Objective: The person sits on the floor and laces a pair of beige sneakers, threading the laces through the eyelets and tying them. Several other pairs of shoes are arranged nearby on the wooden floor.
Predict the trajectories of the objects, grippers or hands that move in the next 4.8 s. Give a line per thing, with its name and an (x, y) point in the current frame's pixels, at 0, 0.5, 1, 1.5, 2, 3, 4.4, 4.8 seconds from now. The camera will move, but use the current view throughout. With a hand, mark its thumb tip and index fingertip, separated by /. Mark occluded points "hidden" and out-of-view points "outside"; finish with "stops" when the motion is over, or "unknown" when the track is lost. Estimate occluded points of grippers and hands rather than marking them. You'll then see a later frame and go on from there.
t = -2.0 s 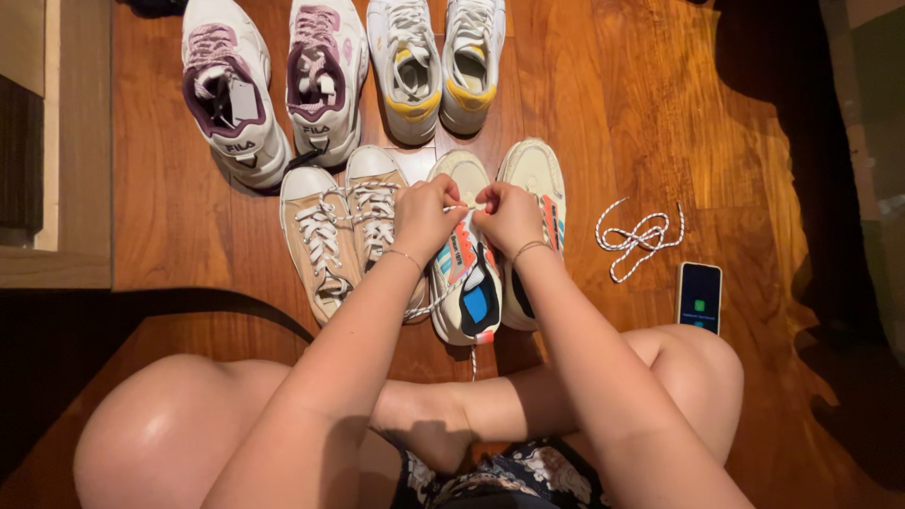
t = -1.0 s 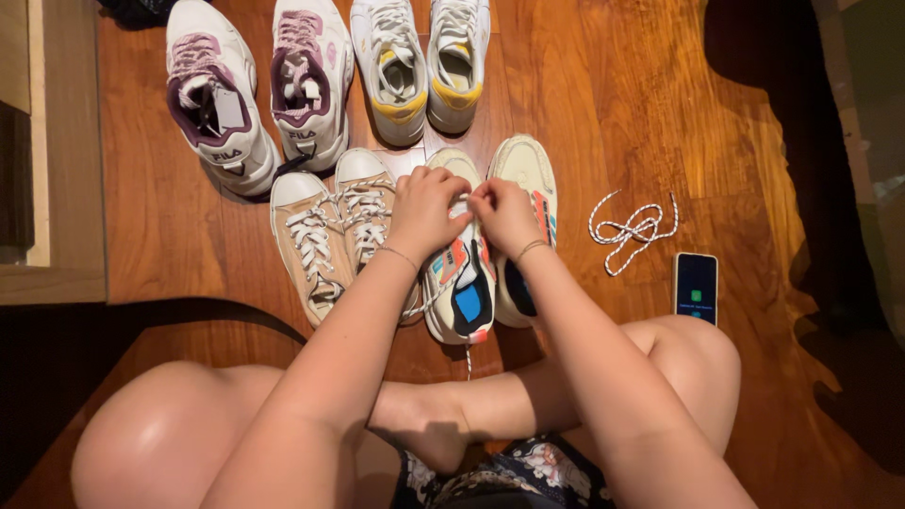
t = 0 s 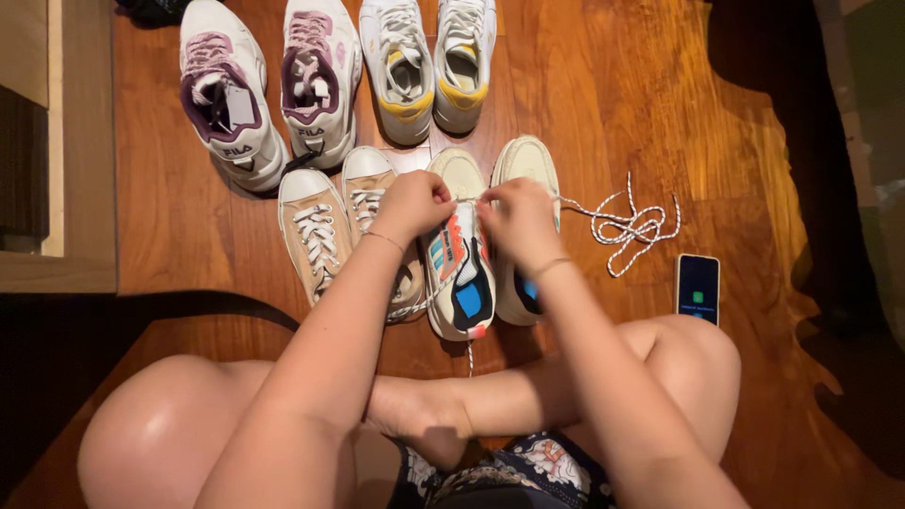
white speckled shoelace: (488, 202) (491, 196) (478, 193) (477, 193) (523, 174) (621, 197) (495, 189) (497, 188)
left hand: (450, 205)/(444, 204) (447, 187)/(444, 192) (449, 139)/(448, 145) (471, 210)/(473, 163) (462, 203)/(462, 182) (458, 211)/(461, 214) (476, 211)/(470, 208) (477, 214)/(472, 207)
right hand: (493, 213)/(495, 202) (444, 243)/(458, 227) (444, 246)/(457, 233) (485, 198)/(486, 188) (604, 151)/(607, 143) (864, 178)/(835, 187) (482, 202)/(494, 205) (484, 199)/(490, 199)

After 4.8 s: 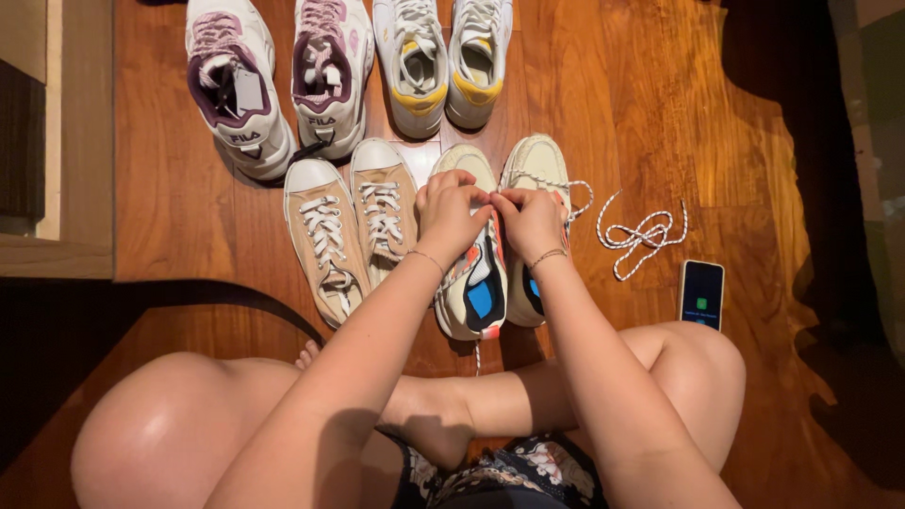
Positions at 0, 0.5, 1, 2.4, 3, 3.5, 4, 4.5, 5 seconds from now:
beige sneaker with orange and blue accents: (468, 250) (464, 250) (463, 252) (464, 251) (486, 308) stops
white speckled shoelace: (509, 188) (515, 189) (506, 200) (473, 202) (573, 220) (684, 241) (552, 200) (588, 200) (642, 191)
left hand: (488, 213)/(483, 206) (486, 210)/(480, 210) (484, 185)/(482, 186) (443, 50)/(459, 43) (569, 189)/(557, 177) (476, 255)/(468, 266) (573, 112)/(616, 126) (581, 162)/(563, 160) (608, 204)/(636, 171)
right hand: (496, 198)/(501, 199) (488, 231)/(502, 222) (494, 232)/(496, 235) (482, 225)/(495, 204) (666, 205)/(639, 210) (694, 233)/(663, 233) (595, 233)/(556, 223) (604, 209)/(582, 215) (684, 200)/(647, 200)

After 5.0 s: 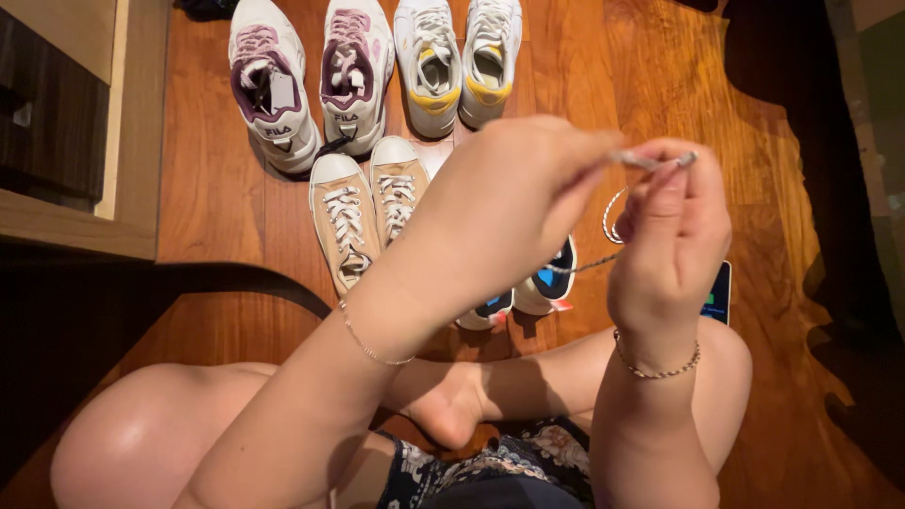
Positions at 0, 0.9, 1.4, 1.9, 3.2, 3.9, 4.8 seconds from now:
beige sneaker with orange and blue accents: (486, 310) (486, 310) (486, 310) (486, 310) (479, 236) stops
white speckled shoelace: (629, 164) (604, 189) (596, 207) (624, 162) (503, 234) stops
left hand: (596, 173)/(623, 144) (607, 150)/(622, 154) (603, 177)/(591, 204) (587, 201)/(579, 206) (467, 189)/(465, 191) (468, 178)/(470, 172) (484, 187)/(487, 183)
right hand: (669, 173)/(637, 176) (628, 180)/(638, 125) (627, 169)/(628, 154) (687, 109)/(678, 110) (484, 281)/(487, 273) stops

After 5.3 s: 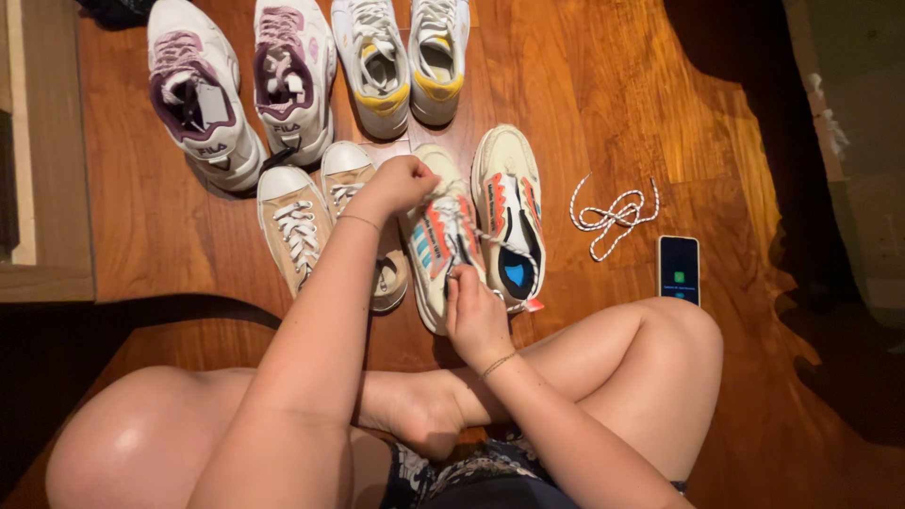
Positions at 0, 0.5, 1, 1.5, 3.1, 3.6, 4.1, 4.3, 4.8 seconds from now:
white speckled shoelace: (467, 229) (465, 227) (461, 221) (600, 234) (433, 222) (501, 273) (532, 295) (478, 253) (451, 196)
left hand: (438, 184)/(426, 186) (420, 181)/(416, 185) (421, 204)/(414, 158) (451, 230)/(458, 192) unknown
right hand: (454, 282)/(456, 275) (456, 282)/(458, 276) (473, 271)/(468, 268) (801, 263)/(779, 268) outside unknown

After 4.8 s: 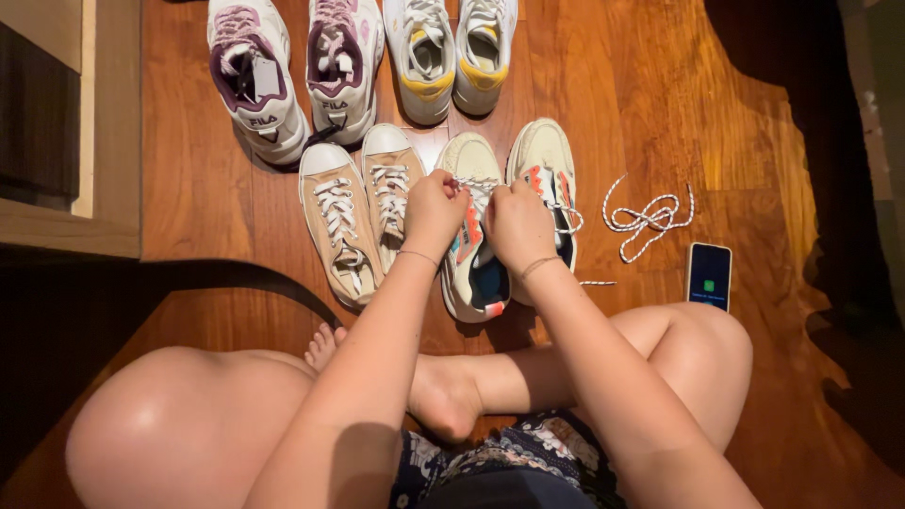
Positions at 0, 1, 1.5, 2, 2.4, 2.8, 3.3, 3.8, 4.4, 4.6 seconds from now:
white speckled shoelace: (485, 195) (482, 190) (479, 200) (499, 194) (589, 132) (487, 167) (477, 182) (481, 156) stops
left hand: (467, 191)/(455, 187) (486, 205)/(464, 179) (472, 201)/(452, 177) (481, 201)/(463, 187) (500, 218)/(493, 215) (520, 245)/(511, 238) (487, 226)/(462, 195) (492, 237)/(465, 195) (486, 245)/(465, 205) (487, 238)/(463, 202)
right hand: (490, 206)/(498, 205) (497, 199)/(494, 194) (480, 194)/(484, 191) (658, 78)/(648, 67) (725, 20)/(715, 16) (487, 188)/(487, 180) (486, 189)/(488, 182) (481, 192)/(483, 185) (474, 196)/(481, 190) (468, 195)/(475, 192)

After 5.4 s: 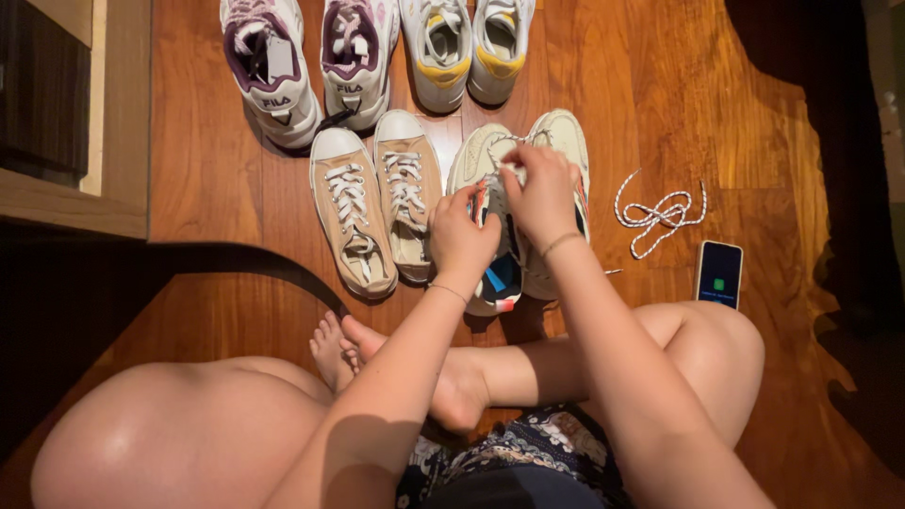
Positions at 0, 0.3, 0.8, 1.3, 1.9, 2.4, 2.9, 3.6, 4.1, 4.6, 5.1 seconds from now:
white speckled shoelace: (498, 158) (498, 185) (495, 179) (490, 184) (496, 187) (554, 199) (654, 224) (510, 284) (503, 262) (499, 257) (547, 174)
left hand: (488, 215)/(474, 188) (492, 211)/(477, 191) (494, 204)/(472, 191) (483, 212)/(472, 202) (482, 208)/(470, 198) (478, 210)/(463, 192) (478, 207)/(461, 185) (488, 201)/(488, 186) (493, 200)/(483, 195) (473, 198)/(472, 187) (476, 201)/(495, 201)
right hand: (501, 174)/(504, 165) (505, 207)/(505, 202) (496, 203)/(496, 196) (485, 206)/(490, 200) (502, 203)/(506, 201) (641, 216)/(650, 216) outside/(896, 278) (588, 367)/(565, 373) (511, 203)/(513, 199) (509, 195)/(512, 203) (716, 143)/(713, 159)

